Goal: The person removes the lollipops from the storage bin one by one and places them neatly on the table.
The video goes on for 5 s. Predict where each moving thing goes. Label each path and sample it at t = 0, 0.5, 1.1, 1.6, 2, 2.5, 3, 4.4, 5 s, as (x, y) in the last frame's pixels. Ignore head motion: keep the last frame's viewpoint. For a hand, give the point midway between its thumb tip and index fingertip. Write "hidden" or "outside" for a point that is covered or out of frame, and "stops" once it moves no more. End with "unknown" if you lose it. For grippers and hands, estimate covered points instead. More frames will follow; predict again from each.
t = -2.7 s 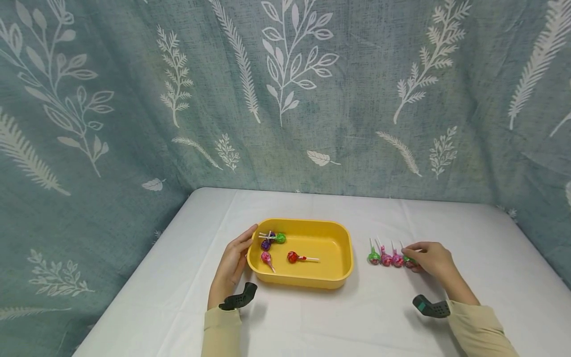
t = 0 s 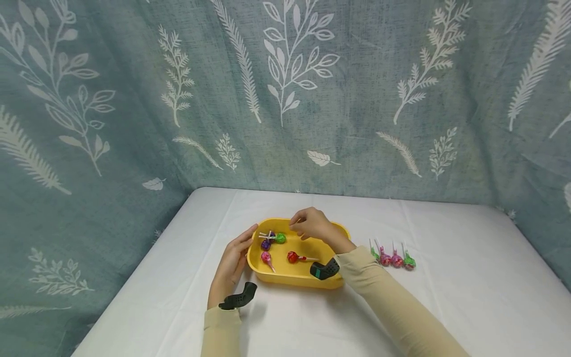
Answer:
green lollipop: (279, 238) (279, 238) (277, 244) (275, 246) (277, 248) (286, 244) (299, 247) (355, 246) (384, 243)
right hand: (296, 226) (286, 231) (284, 239) (284, 243) (284, 243) (290, 239) (305, 241) (359, 239) (387, 237)

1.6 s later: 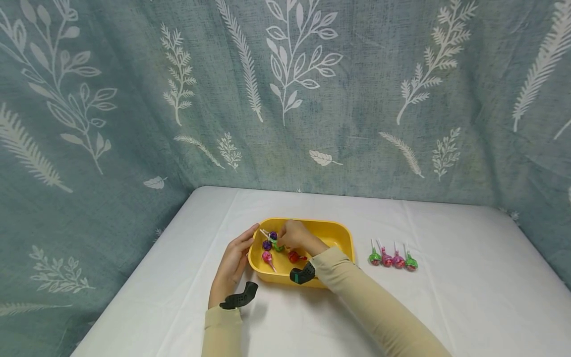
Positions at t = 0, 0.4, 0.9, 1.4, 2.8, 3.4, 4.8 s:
green lollipop: (277, 246) (278, 248) (287, 244) (301, 247) (356, 247) (387, 244) hidden
right hand: (285, 243) (285, 243) (292, 239) (307, 241) (361, 239) (389, 238) unknown

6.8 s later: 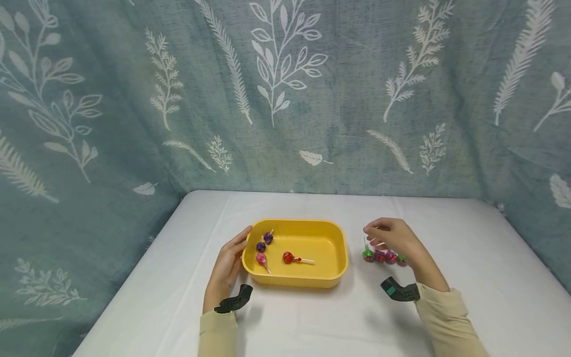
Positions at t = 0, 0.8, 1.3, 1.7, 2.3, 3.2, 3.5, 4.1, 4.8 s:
purple lollipop: (269, 237) (269, 237) (269, 237) (266, 239) (265, 242) (263, 242) (269, 241) (294, 239) (327, 243)
right hand: (367, 228) (293, 232) (277, 233) (277, 232) (274, 235) (273, 241) (277, 240) (300, 236) (332, 239)

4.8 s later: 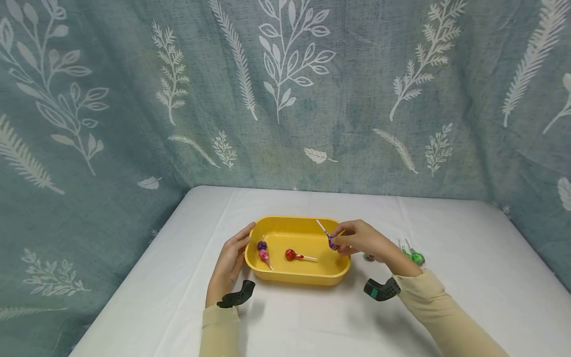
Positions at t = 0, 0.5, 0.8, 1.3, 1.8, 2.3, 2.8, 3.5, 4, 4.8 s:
purple lollipop: (331, 241) (355, 244) (373, 242) (394, 241) (403, 242) (418, 244) (434, 252) (431, 258) stops
right hand: (335, 237) (358, 239) (376, 237) (397, 236) (408, 238) (422, 240) (441, 249) (436, 252) (435, 251) (439, 245)

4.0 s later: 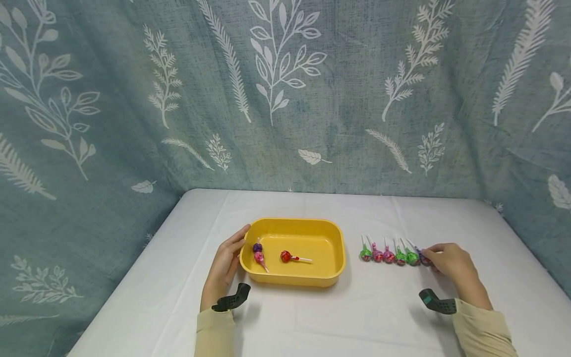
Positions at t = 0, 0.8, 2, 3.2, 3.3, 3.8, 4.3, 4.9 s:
pink lollipop: (260, 259) (260, 259) (260, 259) (260, 259) (261, 258) (265, 258) (271, 253) (296, 242)
right hand: (429, 250) (433, 244) (312, 229) (265, 249) (267, 251) (270, 254) (277, 248) (300, 238)

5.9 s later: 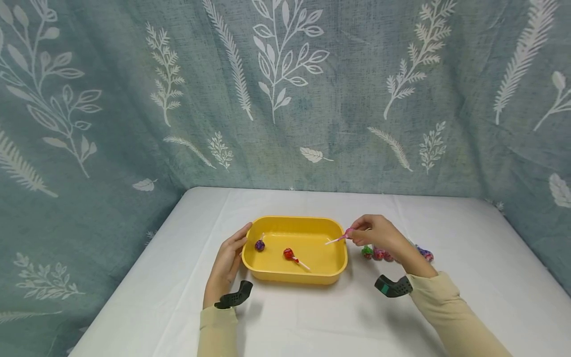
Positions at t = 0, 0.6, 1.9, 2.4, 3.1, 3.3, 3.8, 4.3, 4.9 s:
pink lollipop: (348, 234) (382, 241) (437, 248) (438, 254) stops
right hand: (353, 230) (384, 237) (442, 246) (443, 251) (443, 250) (444, 250) (438, 239) (375, 228) (297, 223)

